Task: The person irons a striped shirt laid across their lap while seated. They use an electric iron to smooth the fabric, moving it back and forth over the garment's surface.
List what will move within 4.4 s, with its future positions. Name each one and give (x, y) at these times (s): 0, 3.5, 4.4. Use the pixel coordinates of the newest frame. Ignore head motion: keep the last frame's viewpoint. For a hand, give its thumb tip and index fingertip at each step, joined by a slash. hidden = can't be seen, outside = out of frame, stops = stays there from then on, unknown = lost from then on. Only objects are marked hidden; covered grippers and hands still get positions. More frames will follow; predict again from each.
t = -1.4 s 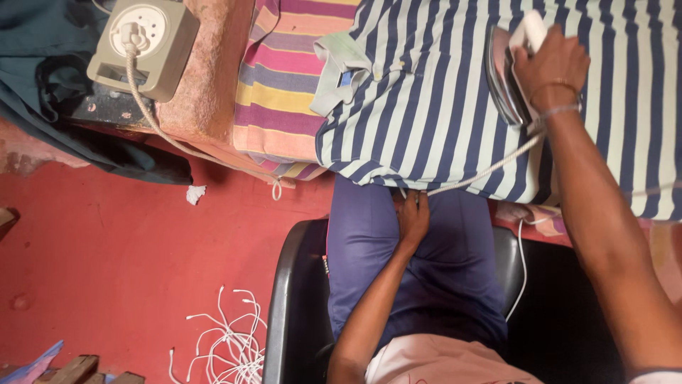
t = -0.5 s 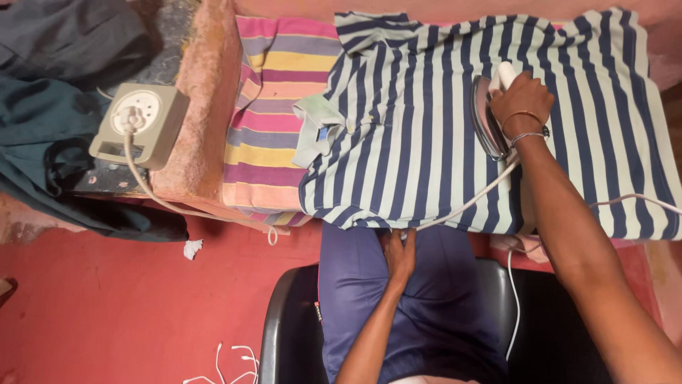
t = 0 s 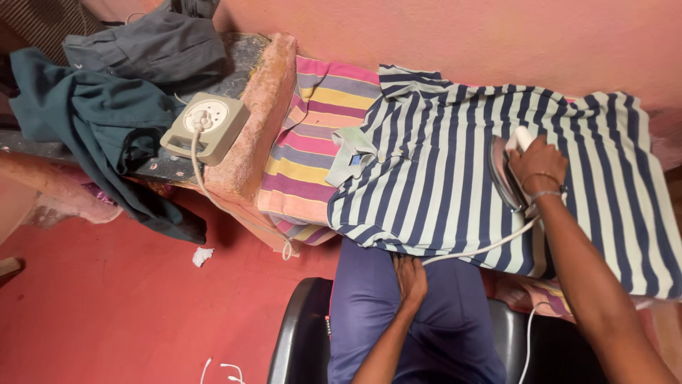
chrome electric iron with white handle: (516, 170) hidden (547, 221)

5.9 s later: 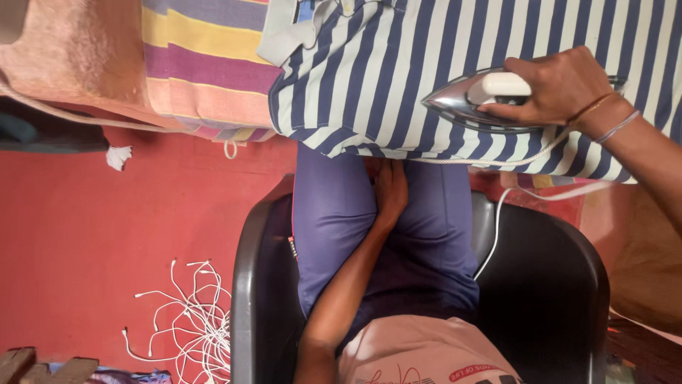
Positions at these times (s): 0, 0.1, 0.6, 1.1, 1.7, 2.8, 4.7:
chrome electric iron with white handle: (499, 101) (475, 100) (404, 98) (505, 93) (412, 80) (461, 24) (596, 55)
right hand: (483, 110)/(504, 77) (463, 111)/(480, 76) (388, 105)/(407, 66) (493, 102)/(520, 70) (394, 79)/(421, 43) outside (592, 36)/(635, 24)

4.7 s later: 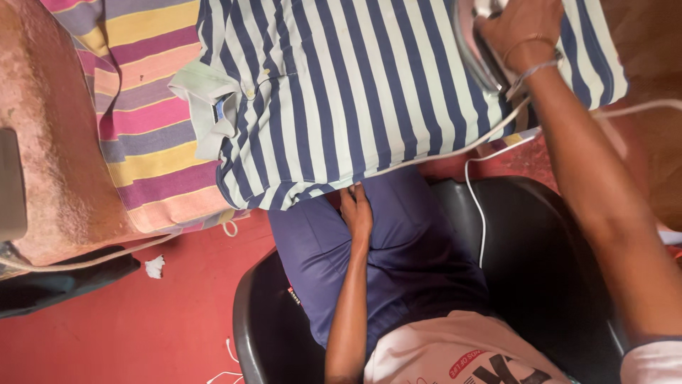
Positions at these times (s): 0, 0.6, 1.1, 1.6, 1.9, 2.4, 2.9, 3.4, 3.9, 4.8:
chrome electric iron with white handle: (486, 41) (350, 116) (352, 173) (310, 130) (360, 86) (383, 86) (407, 86) (431, 86) (360, 54) (360, 128)
right hand: (474, 27)/(506, 5) (338, 110)/(353, 82) (349, 178)/(352, 145) (302, 127)/(316, 96) (349, 81)/(370, 52) unknown

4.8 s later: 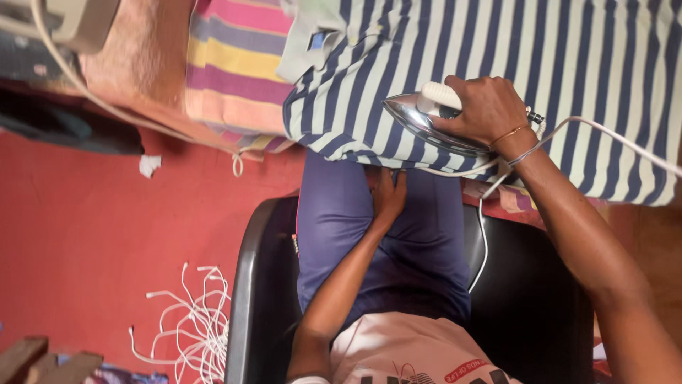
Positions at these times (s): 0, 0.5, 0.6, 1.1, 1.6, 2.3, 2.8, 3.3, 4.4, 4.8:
chrome electric iron with white handle: (442, 117) (415, 122) (434, 122) (528, 94) (432, 136) (454, 126) (565, 96) (524, 121) (477, 86) (501, 115)
right hand: (427, 118)/(449, 93) (403, 123)/(430, 98) (422, 119)/(448, 96) (524, 77)/(561, 71) (420, 122)/(448, 107) (443, 117)/(474, 102) (584, 71)/(607, 74) (522, 105)/(559, 105) (471, 68)/(507, 61) (496, 97)/(529, 94)

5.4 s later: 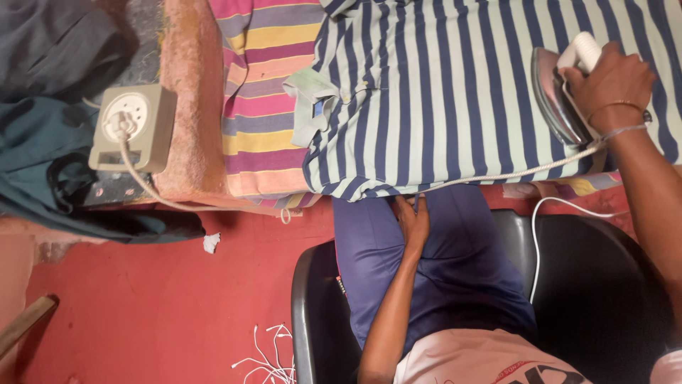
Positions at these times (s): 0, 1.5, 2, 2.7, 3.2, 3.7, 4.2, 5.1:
chrome electric iron with white handle: (567, 92) (536, 109) (504, 50) (487, 122) (451, 67) (442, 70) (439, 118) (415, 69)
left hand: (422, 195)/(406, 192) (422, 188)/(407, 181) (419, 188)/(408, 183) (419, 187)/(410, 186) (420, 187)/(410, 183) (418, 187)/(402, 180) (416, 184)/(390, 183) (419, 192)/(414, 188)
right hand: (566, 75)/(607, 68) (527, 91)/(566, 84) (500, 32)/(536, 19) (474, 108)/(510, 97) (438, 54)/(472, 37) (427, 62)/(457, 38) (425, 110)/(453, 88) (403, 63)/(430, 35)

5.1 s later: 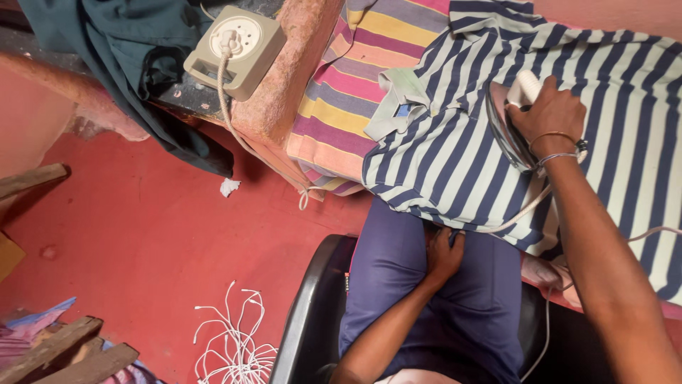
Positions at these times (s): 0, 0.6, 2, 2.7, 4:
chrome electric iron with white handle: (516, 119) (512, 175) (517, 209) (498, 196) (450, 177)
right hand: (508, 109)/(546, 96) (500, 169)/(531, 153) (507, 201)/(535, 189) (487, 187)/(513, 176) (438, 166)/(462, 155)

